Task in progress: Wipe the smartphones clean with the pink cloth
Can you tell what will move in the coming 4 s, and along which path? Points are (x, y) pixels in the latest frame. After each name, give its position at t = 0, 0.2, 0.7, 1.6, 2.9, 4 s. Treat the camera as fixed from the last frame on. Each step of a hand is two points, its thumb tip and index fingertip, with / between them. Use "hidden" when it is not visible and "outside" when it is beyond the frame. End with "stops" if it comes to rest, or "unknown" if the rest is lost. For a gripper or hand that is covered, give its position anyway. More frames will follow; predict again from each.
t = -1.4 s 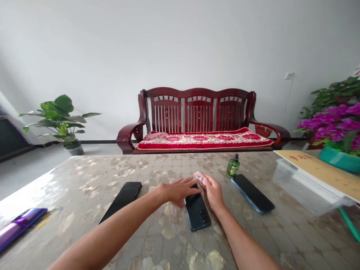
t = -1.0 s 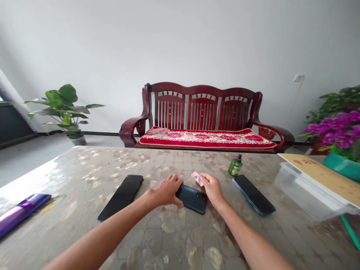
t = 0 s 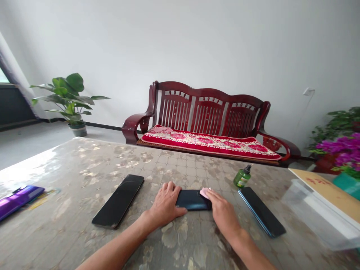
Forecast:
pink cloth: (205, 193) (195, 189) (203, 189) (203, 182) (207, 185) (211, 184)
left hand: (184, 211)/(182, 193) (183, 211)/(182, 192) (183, 217)/(177, 194) (186, 198)/(184, 199) (182, 193)/(180, 195) (180, 217)/(188, 189)
right hand: (215, 200)/(201, 191) (199, 197)/(188, 189) (210, 197)/(199, 186) (209, 193)/(200, 181) (210, 187)/(205, 180) (214, 183)/(209, 180)

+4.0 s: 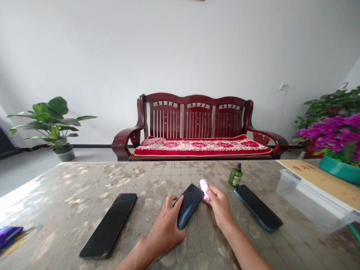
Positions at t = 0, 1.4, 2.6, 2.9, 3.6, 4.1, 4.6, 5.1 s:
dark blue smartphone: (187, 206) (185, 207) (194, 216) stops
pink cloth: (205, 189) (195, 184) (191, 193) (188, 202) (192, 194) (190, 194) (189, 197) (189, 197)
left hand: (177, 230)/(183, 198) (183, 212)/(184, 207) (191, 243)/(189, 217) (195, 245)/(195, 221) (196, 245)/(196, 222) stops
right hand: (207, 187)/(203, 185) (202, 191)/(192, 184) (199, 199)/(188, 193) (196, 207)/(184, 201) (198, 202)/(187, 194) (196, 201)/(186, 194) stops

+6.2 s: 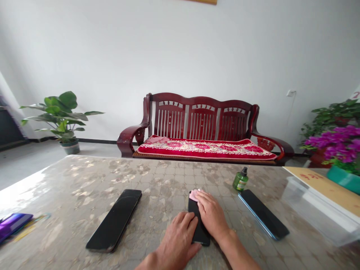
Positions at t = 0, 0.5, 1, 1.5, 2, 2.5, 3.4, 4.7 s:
pink cloth: (195, 195) (194, 194) (196, 192) (195, 194) (191, 196) (195, 201) (194, 203) (184, 229)
left hand: (200, 247)/(200, 223) (200, 247)/(200, 223) (200, 246)/(201, 221) (200, 247)/(200, 223) (200, 247)/(199, 235) (200, 246)/(199, 234) (199, 246)/(199, 234) (196, 213)/(202, 220)
right hand: (201, 202)/(192, 193) (202, 203)/(191, 193) (202, 202)/(192, 192) (200, 201)/(191, 194) (196, 202)/(187, 196) (200, 206)/(190, 201) (199, 207)/(190, 203) (191, 229)/(188, 236)

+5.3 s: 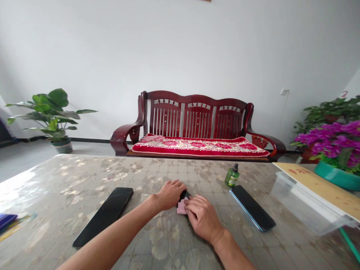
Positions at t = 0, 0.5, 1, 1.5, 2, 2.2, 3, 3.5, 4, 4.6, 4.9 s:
dark blue smartphone: (188, 205) (181, 212) (187, 210) (190, 211) (184, 215) (183, 213) (168, 216) (169, 210) stops
pink cloth: (182, 207) (189, 191) (190, 192) (187, 189) (179, 196) (179, 196) (163, 203) (165, 200) (166, 195) (167, 194) (168, 190)
left hand: (180, 195)/(186, 195) (175, 228)/(179, 208) (182, 232)/(180, 222) (184, 237)/(185, 231) (178, 239)/(183, 234) (175, 238)/(180, 234) (162, 246)/(169, 225) (162, 238)/(169, 224) (163, 237)/(170, 228) stops
right hand: (188, 209)/(184, 214) (192, 200)/(185, 190) (193, 200)/(185, 190) (191, 197)/(183, 187) (183, 206)/(177, 194) (184, 206)/(175, 195) (170, 217)/(159, 203) (172, 211)/(161, 198) (171, 205)/(161, 194) (171, 206)/(162, 193) (173, 201)/(164, 190)

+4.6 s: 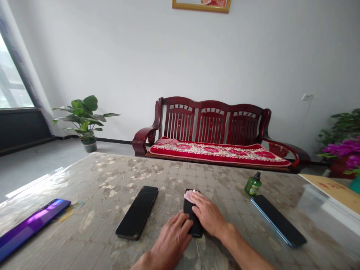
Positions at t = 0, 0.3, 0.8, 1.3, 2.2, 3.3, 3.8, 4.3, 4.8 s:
dark blue smartphone: (193, 212) (193, 211) (195, 211) (197, 211) (202, 219) (202, 216) stops
pink cloth: (190, 196) (190, 192) (191, 197) (195, 199) (195, 198) (198, 191) (196, 193) (196, 197) (197, 199)
left hand: (188, 235)/(195, 229) (187, 236)/(195, 229) (188, 235)/(197, 232) (189, 236)/(200, 237) (191, 245)/(202, 234) (191, 239)/(203, 231) stops
right hand: (194, 207)/(186, 195) (195, 204)/(186, 192) (198, 208)/(187, 197) (201, 210)/(191, 198) (203, 213)/(192, 199) (203, 202)/(195, 189) (203, 205)/(193, 192) (203, 206)/(194, 195) (203, 209)/(194, 199)

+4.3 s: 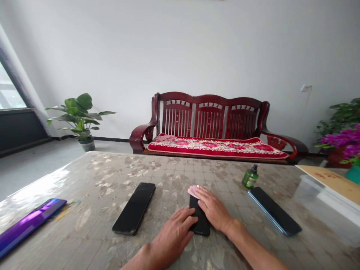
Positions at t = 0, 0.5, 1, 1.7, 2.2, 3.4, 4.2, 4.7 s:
left hand: (188, 234)/(200, 224) (187, 234)/(199, 224) (187, 233)/(200, 224) (187, 234)/(199, 223) (187, 233)/(199, 223) (188, 235)/(199, 222) (204, 244)/(200, 211) (204, 234)/(201, 208)

